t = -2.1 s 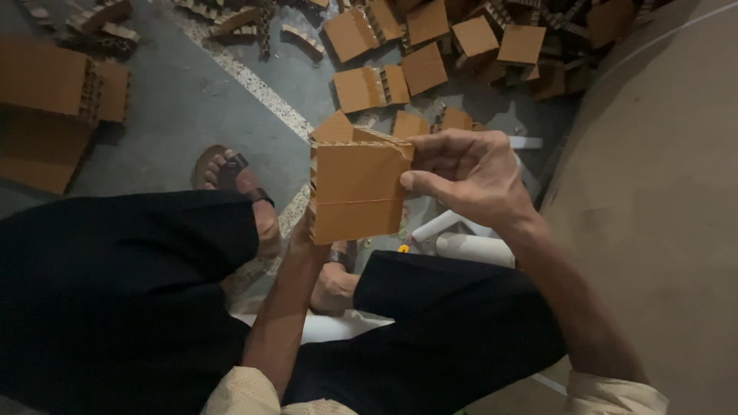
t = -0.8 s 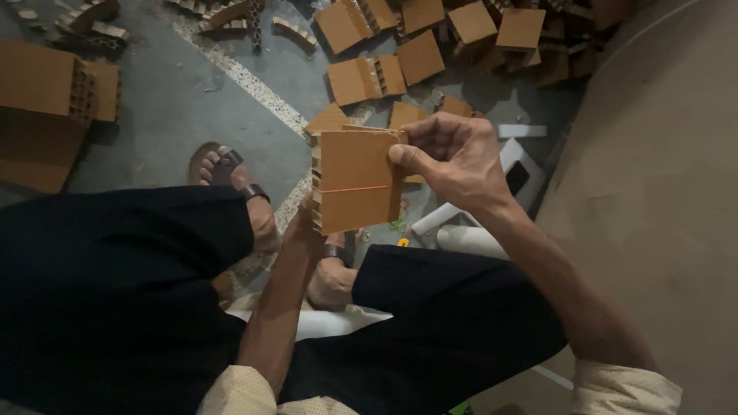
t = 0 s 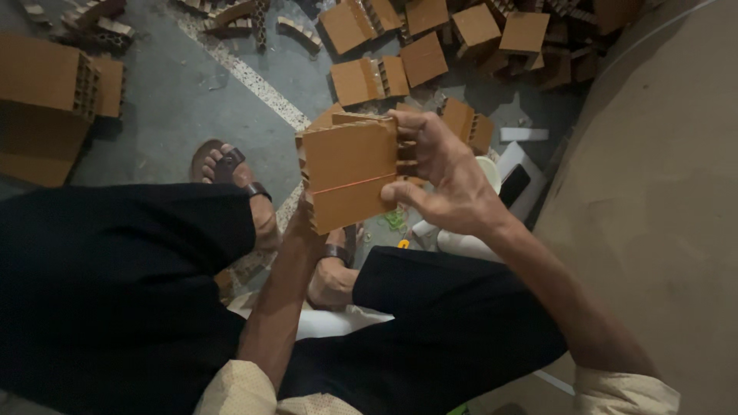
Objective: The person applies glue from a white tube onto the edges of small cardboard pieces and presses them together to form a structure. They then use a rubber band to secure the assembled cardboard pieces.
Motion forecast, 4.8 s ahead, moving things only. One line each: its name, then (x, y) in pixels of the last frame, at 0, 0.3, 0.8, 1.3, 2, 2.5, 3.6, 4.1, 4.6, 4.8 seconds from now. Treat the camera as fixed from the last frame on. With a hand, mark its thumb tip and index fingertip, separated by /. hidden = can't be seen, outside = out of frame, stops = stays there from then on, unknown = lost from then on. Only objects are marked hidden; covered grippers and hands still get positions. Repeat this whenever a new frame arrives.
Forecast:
folded honeycomb cardboard piece: (349, 174) (344, 172) (360, 133) (411, 131) hidden hidden hidden hidden hidden hidden
folded honeycomb cardboard piece: (370, 80) (370, 80) (370, 80) (370, 80) (372, 76) (366, 81) hidden hidden hidden (372, 98)
red rubber band: (352, 183) (349, 182) (364, 143) hidden hidden hidden hidden hidden hidden hidden
yellow rubber band: hidden hidden hidden hidden hidden hidden hidden hidden (393, 172) (386, 142)
left hand: (326, 162)/(345, 152) (336, 159)/(349, 147) (353, 150)/(333, 120) (327, 131)/(315, 123) (356, 91)/(349, 47) (343, 69)/(349, 64) unknown
right hand: (383, 192)/(390, 119) (381, 220)/(386, 107) (394, 158)/(401, 114) (449, 138)/(446, 135) (390, 94)/(396, 61) (377, 98)/(376, 92) (395, 224)/(397, 221) (397, 220)/(399, 220) (401, 175)/(405, 170) (394, 141)/(403, 129)

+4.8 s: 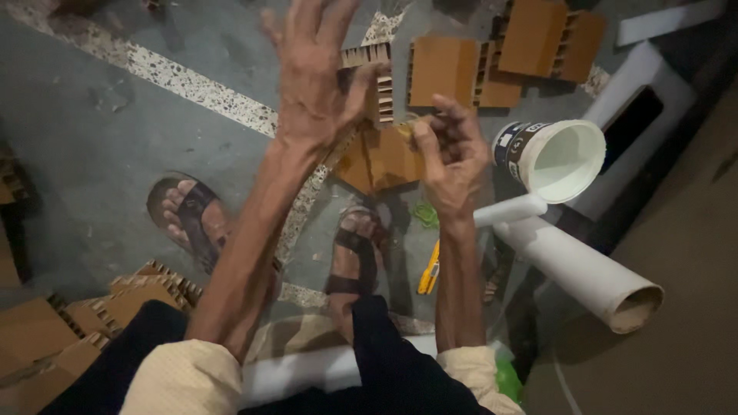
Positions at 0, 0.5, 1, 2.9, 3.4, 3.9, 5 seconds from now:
square honeycomb cardboard piece: outside outside outside outside outside (477, 129) hidden
folded honeycomb cardboard piece: outside outside outside outside outside outside (330, 22)
yellow rubber band: (408, 128) (390, 111) (340, 115) hidden hidden hidden hidden
left hand: (392, 68)/outside (357, 90)/(383, 84) (309, 69)/(357, 9) unknown
right hand: (422, 126)/(436, 101) (431, 121)/(431, 100) (364, 145)/(402, 33) outside outside (528, 97)/(512, 76) (387, 37)/(384, 10)

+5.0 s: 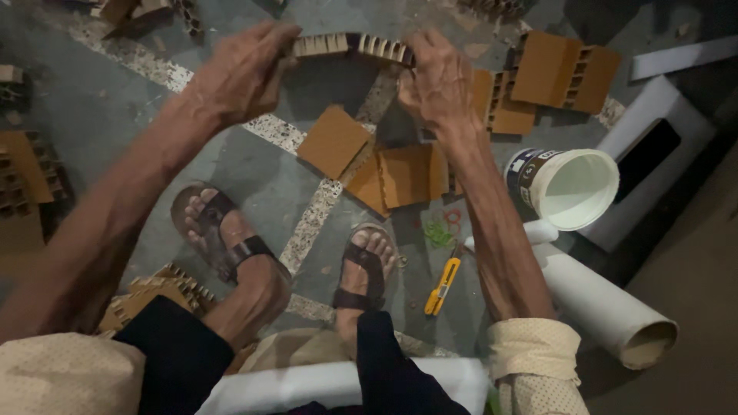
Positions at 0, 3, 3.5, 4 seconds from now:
right hand: (405, 64)/(403, 39) (442, 218)/(448, 213) (423, 190)/(425, 189) (390, 129)/(397, 112)

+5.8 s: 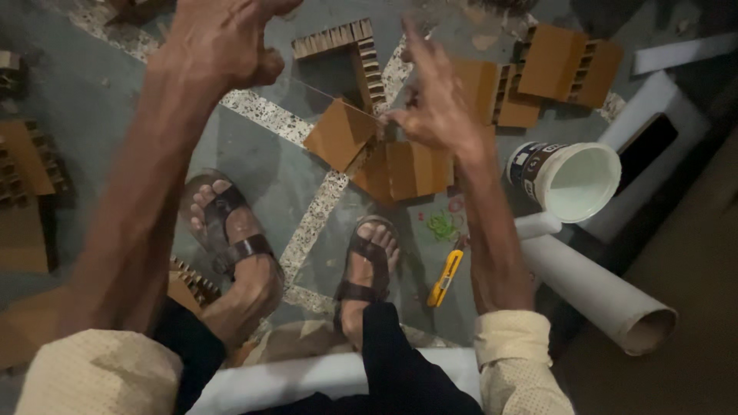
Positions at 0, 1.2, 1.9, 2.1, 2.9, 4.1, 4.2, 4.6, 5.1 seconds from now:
folded honeycomb cardboard piece: (349, 55) (391, 70) hidden hidden hidden hidden hidden hidden hidden
folded honeycomb cardboard piece: (356, 151) (356, 151) (356, 151) (364, 151) (358, 134) (365, 145) (364, 146) (356, 147) (358, 145)
thin rubber band: (332, 96) (382, 79) hidden hidden hidden hidden hidden hidden hidden
left hand: (268, 58)/(292, 2) (367, 80)/(369, 72) (323, 127)/(346, 74) (329, 120)/(342, 104) (299, 124)/(307, 120) (329, 143)/(344, 123) (332, 146)/(348, 120) (369, 163)/(333, 115) (365, 163)/(340, 114)
right hand: (376, 114)/outside (398, 89)/(414, 101) (726, 73)/outside (456, 156)/(484, 84) (384, 156)/(381, 135) (368, 166)/(380, 157) (366, 168)/(379, 158) (364, 189)/(382, 168) (453, 208)/(452, 200)

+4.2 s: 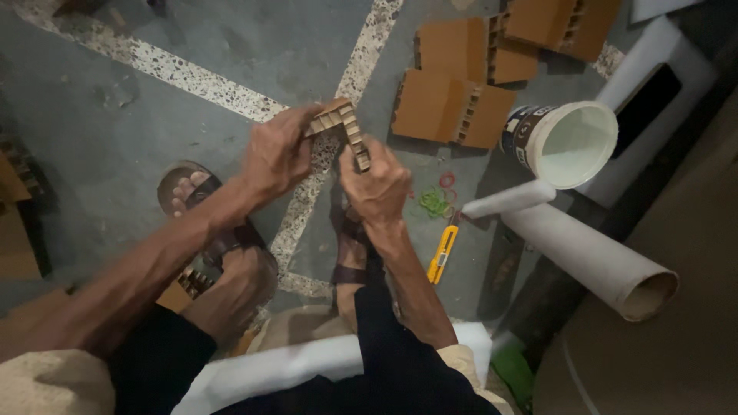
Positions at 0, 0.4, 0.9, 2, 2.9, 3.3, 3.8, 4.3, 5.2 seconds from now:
folded honeycomb cardboard piece: (343, 124) (333, 127) (335, 124) (344, 122) (344, 126) (349, 128) (349, 124) (369, 128) (391, 170)
red rubber band: hidden hidden (440, 185) (364, 141) (332, 162) (346, 164) (351, 155) (357, 146) (398, 164)
left hand: (312, 127)/(324, 98) (351, 142)/(311, 95) (348, 142)/(318, 92) (351, 124)/(316, 60) (256, 130)/(296, 77) (314, 126)/(327, 94) (323, 131)/(321, 97) (345, 137)/(339, 96) (313, 170)/(306, 116)
right hand: (351, 148)/(364, 137) (351, 170)/(368, 147) (448, 182)/(446, 174) (374, 133)/(381, 111) (377, 180)/(390, 101) (370, 178)/(372, 123) (352, 187)/(378, 147) (378, 151)/(383, 152) (427, 173)/(434, 156)

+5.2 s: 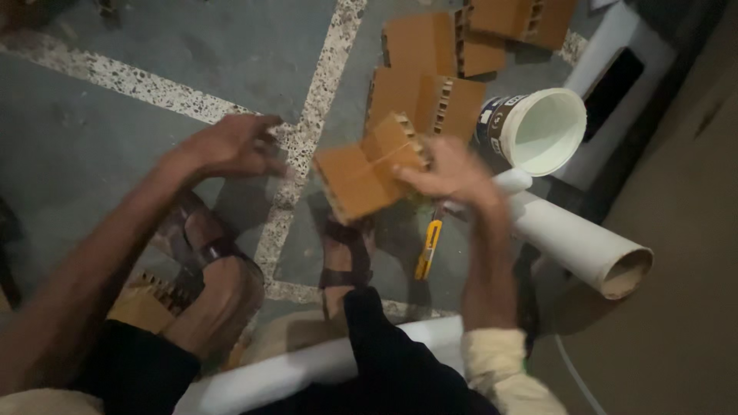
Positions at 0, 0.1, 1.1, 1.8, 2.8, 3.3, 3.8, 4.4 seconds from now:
folded honeycomb cardboard piece: (371, 168) (432, 103) hidden hidden hidden hidden hidden hidden
folded honeycomb cardboard piece: (427, 106) (427, 106) (421, 105) (337, 107) stops
thin rubber band: hidden hidden hidden hidden hidden (409, 165) (370, 147) (325, 145)
left hand: (293, 174)/(281, 120) (314, 148)/(305, 101) (369, 110)/(376, 87) (328, 113)/(315, 58) (347, 128)/(317, 68) (351, 123)/(324, 60) (362, 150)/(350, 101) (265, 128)/(285, 51)
right hand: (407, 169)/(413, 151) (509, 104)/(514, 72) (442, 124)/(446, 101) (343, 142)/(351, 115) (426, 169)/(428, 166) (417, 161)/(418, 164) (379, 147)/(383, 144) (379, 161)/(390, 87)

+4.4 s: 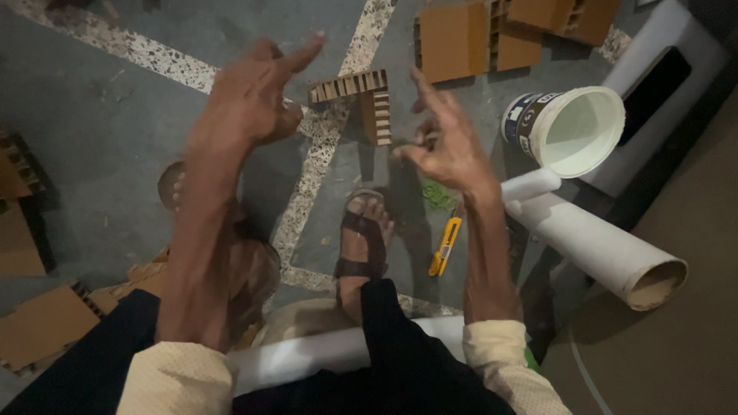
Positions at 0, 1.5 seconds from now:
folded honeycomb cardboard piece: (366, 98) (370, 114)
thin rubber band: (348, 135) (370, 129)
left hand: (290, 114)/(315, 38) (350, 134)/(339, 106)
right hand: (401, 154)/(418, 79) (389, 136)/(395, 130)

